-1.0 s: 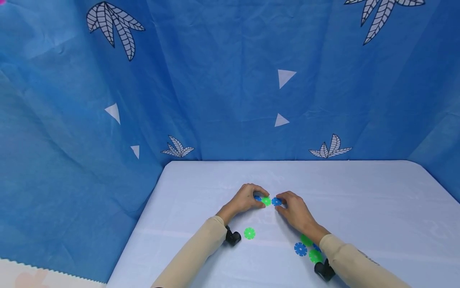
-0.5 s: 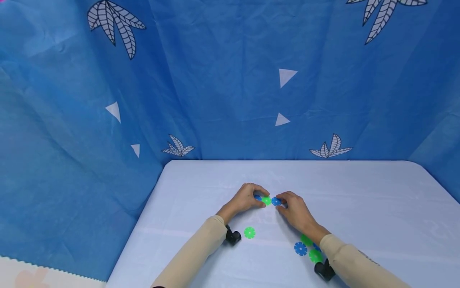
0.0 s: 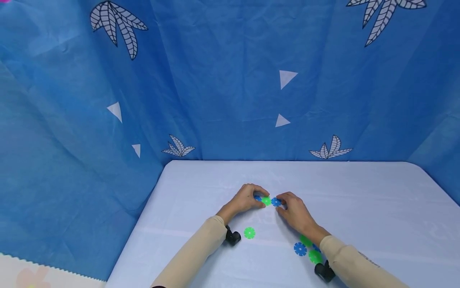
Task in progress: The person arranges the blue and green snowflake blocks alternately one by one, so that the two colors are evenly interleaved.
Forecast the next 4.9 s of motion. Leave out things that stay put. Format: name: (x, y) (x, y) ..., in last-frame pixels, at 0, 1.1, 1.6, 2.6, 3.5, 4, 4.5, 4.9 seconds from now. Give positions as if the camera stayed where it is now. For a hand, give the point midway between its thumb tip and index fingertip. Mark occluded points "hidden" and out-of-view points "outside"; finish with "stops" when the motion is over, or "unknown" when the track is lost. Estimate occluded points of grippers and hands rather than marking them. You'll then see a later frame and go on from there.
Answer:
green snowflake block: (249, 233) (249, 233) (251, 237) (264, 244) (274, 235) (286, 214) (287, 206) (286, 203)
left hand: (268, 202) (268, 203) (268, 203) (276, 204) (279, 205) stops
right hand: (277, 205) (249, 236) (249, 241) (263, 251) (273, 239) (286, 217) (288, 209) (287, 206)

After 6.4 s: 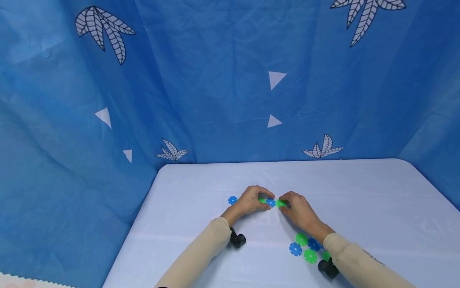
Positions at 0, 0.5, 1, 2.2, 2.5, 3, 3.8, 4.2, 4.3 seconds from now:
right hand: (280, 206) (280, 206) (281, 206) (280, 206) (280, 206) (288, 213) (295, 256) stops

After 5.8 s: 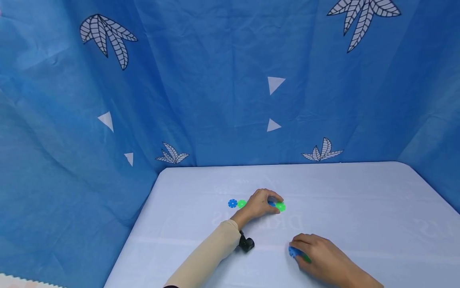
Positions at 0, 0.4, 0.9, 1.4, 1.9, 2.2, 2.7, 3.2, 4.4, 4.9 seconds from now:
blue snowflake block: (294, 251) (297, 230) (294, 220) (292, 214) (291, 209) stops
right hand: (293, 255) (297, 232) (294, 223) (293, 217) (292, 213) (292, 212) (292, 211) (293, 211) (293, 211) (294, 219)

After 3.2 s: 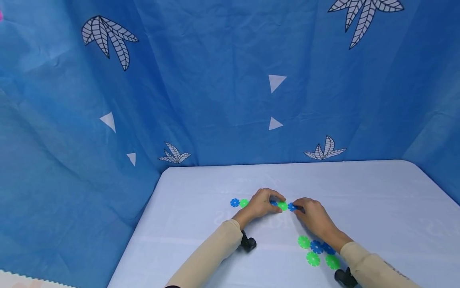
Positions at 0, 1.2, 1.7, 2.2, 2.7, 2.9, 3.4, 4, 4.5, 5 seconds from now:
right hand: (295, 210) (296, 210) (296, 218) (300, 240) (302, 248) stops

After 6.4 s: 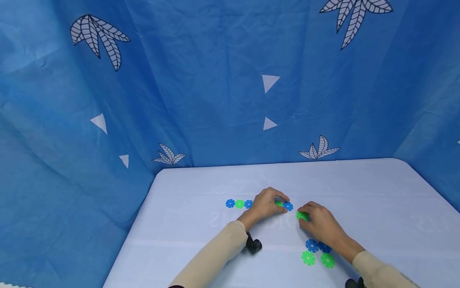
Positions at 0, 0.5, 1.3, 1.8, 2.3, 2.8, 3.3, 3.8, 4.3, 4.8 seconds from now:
left hand: (290, 208) (290, 207) (290, 208) (290, 208) (290, 208) (291, 208) (299, 207) stops
right hand: (300, 219) (298, 212) (298, 211) (304, 213) (312, 224) (322, 241) (325, 248) stops

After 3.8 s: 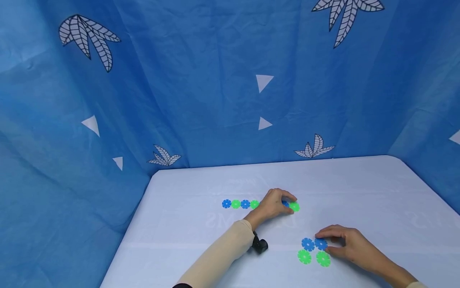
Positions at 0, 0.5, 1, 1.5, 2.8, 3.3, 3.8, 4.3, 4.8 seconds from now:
blue snowflake block: (321, 243) (320, 243) (322, 243) (322, 244) (320, 241) (316, 221) (309, 210) (306, 207) (305, 205)
right hand: (319, 247) (318, 247) (319, 248) (320, 250) (320, 244) (317, 225) (310, 213) (308, 210) (307, 209)

